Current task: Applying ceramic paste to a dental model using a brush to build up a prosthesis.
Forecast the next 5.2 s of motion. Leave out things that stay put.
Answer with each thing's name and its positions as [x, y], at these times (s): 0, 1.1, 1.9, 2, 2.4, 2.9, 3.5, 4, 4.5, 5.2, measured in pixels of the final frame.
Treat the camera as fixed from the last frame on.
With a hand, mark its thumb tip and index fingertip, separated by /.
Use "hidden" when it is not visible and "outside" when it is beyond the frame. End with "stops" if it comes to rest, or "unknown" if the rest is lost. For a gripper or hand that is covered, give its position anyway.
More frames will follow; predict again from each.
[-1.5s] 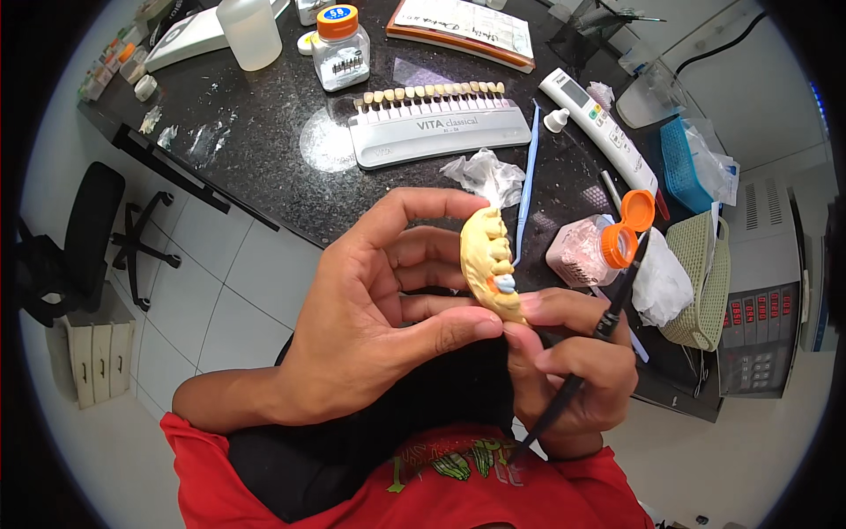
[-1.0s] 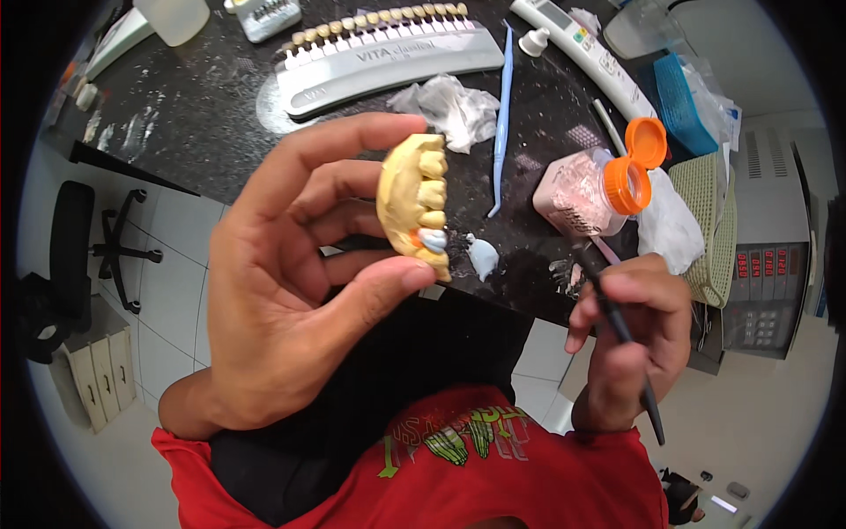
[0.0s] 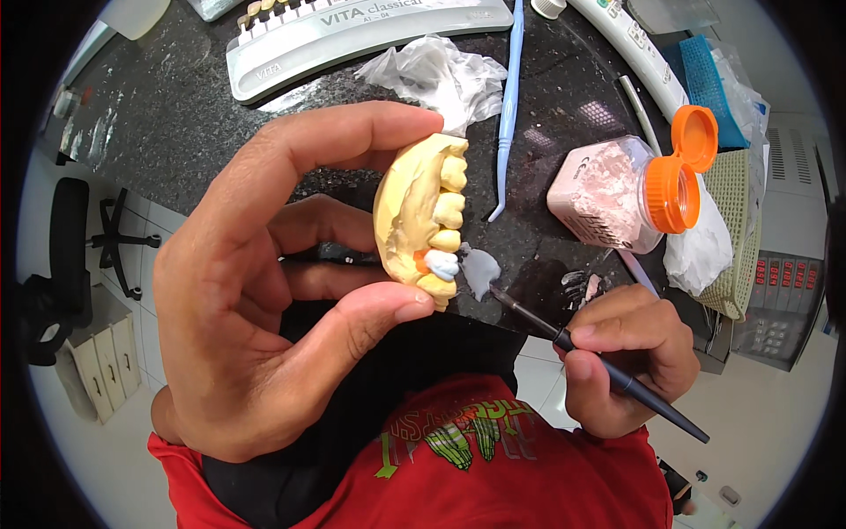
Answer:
yellow dental model: [419, 216] [453, 242] [452, 246] [455, 245] [442, 234] [442, 225] [446, 221] [457, 230] [452, 237] [450, 237]
black brush: [598, 362] [591, 368] [588, 368] [588, 367] [619, 353] [601, 354] [591, 370] [588, 362] [579, 364] [576, 362]
left hand: [454, 266]/[363, 109] [435, 322]/[464, 155] [432, 315]/[467, 156] [433, 317]/[468, 159] [420, 307]/[465, 146] [442, 316]/[439, 153] [424, 302]/[446, 143] [418, 292]/[489, 146] [416, 299]/[491, 157] [418, 299]/[489, 155]
right hand: [556, 351]/[579, 334] [568, 389]/[607, 362] [569, 385]/[607, 363] [569, 386]/[605, 364] [588, 362]/[619, 327] [568, 348]/[595, 331] [553, 369]/[584, 351] [555, 384]/[601, 362] [545, 380]/[590, 359] [543, 384]/[585, 362]

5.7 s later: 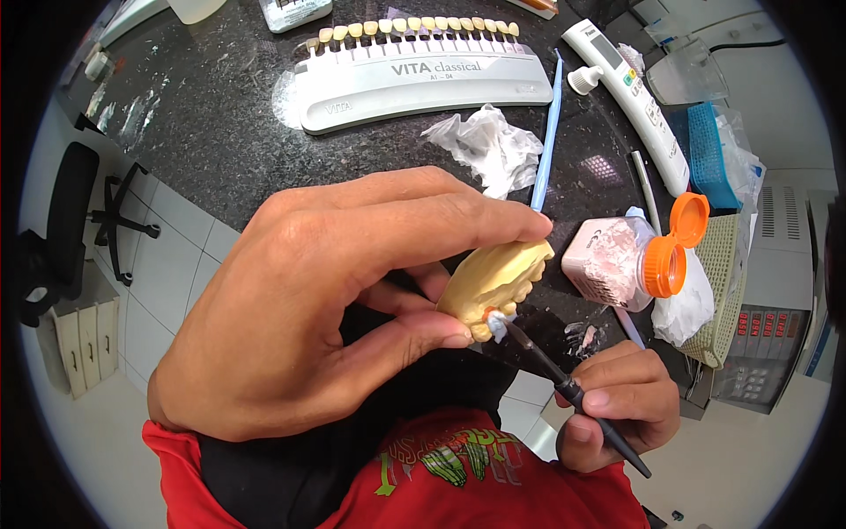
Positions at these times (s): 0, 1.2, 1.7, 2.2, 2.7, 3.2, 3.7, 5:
right hand: [544, 415]/[584, 395] [549, 415]/[588, 395] [546, 414]/[587, 396] [548, 409]/[588, 393] [549, 414]/[589, 396] [547, 413]/[587, 393] [544, 415]/[585, 396] [565, 386]/[587, 370]

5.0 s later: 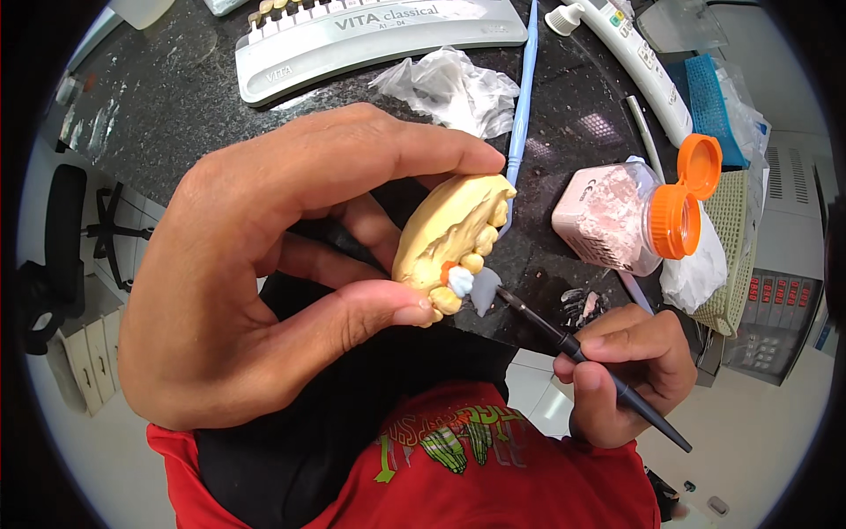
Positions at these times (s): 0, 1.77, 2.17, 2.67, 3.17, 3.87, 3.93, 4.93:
yellow dental model: [451, 238] [457, 238] [459, 239] [457, 239] [459, 239] [457, 239] [458, 239] [468, 245]
black brush: [592, 365] [566, 373] [571, 376] [575, 373] [569, 376] [568, 374] [568, 374] [662, 417]
left hand: [486, 327]/[455, 148] [423, 309]/[483, 164] [422, 311]/[487, 164] [423, 312]/[486, 165] [425, 310]/[488, 163] [428, 310]/[489, 164] [429, 309]/[490, 162] [434, 312]/[479, 168]
right hand: [567, 361]/[591, 343] [536, 394]/[582, 377] [542, 394]/[582, 378] [542, 395]/[585, 377] [537, 394]/[579, 375] [537, 394]/[581, 376] [538, 393]/[582, 374] [633, 481]/[672, 430]

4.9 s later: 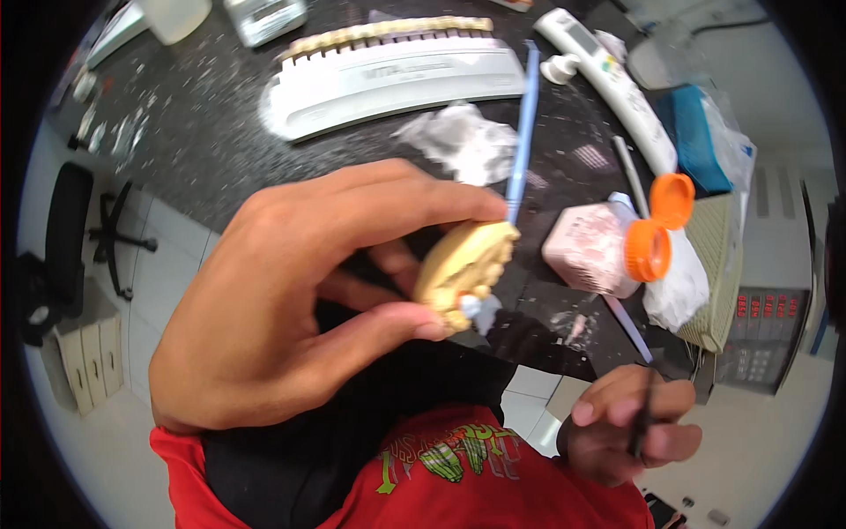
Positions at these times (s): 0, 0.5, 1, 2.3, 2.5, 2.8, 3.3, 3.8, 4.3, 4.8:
yellow dental model: [464, 270] [427, 273] [528, 336] [533, 382] [533, 375] [530, 359] [431, 258] [437, 262] [431, 268] [446, 270]
black brush: [642, 418] [693, 324] [727, 388] [662, 410] [701, 417] [758, 348] [575, 390] [572, 382] [572, 381] [570, 390]
crumpled white tissue: [677, 286] [677, 286] [695, 303] [622, 352] [643, 347] [689, 262] [678, 316] stops
left hand: [436, 326]/[474, 206] [449, 346]/[423, 187] [523, 408]/[528, 256] [526, 436]/[542, 322] [520, 432]/[547, 317] [511, 419]/[544, 297] [456, 317]/[414, 174] [455, 330]/[413, 185] [504, 324]/[429, 177] [427, 334]/[452, 205]
right hand: [621, 479]/[653, 428] [631, 303]/[680, 259] [710, 326]/[718, 311] [549, 429]/[568, 401] [630, 408]/[649, 375] [802, 303]/[804, 251] [544, 390]/[568, 364] [534, 378]/[558, 360] [539, 377]/[562, 355] [529, 426]/[570, 396]

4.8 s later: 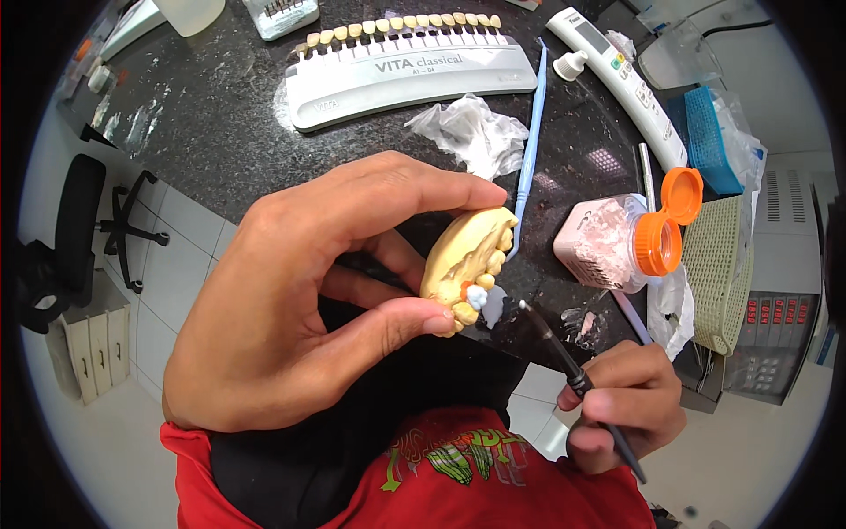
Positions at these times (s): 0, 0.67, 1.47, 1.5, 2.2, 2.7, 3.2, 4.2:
black brush: [586, 390] [562, 389] stops
right hand: [542, 426]/[586, 397] [531, 402]/[571, 389] stops

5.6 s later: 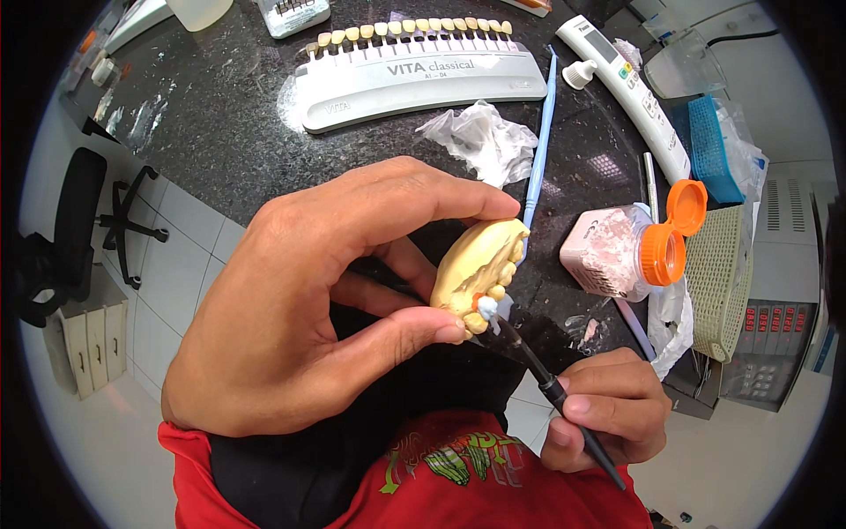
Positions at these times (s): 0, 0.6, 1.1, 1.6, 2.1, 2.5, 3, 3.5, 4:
right hand: [532, 414]/[566, 404] [532, 413]/[565, 403] [530, 412]/[563, 401] [533, 415]/[575, 400] [535, 417]/[580, 392] [533, 420]/[578, 396] [533, 420]/[578, 396] [530, 420]/[572, 399] [534, 418]/[574, 402]

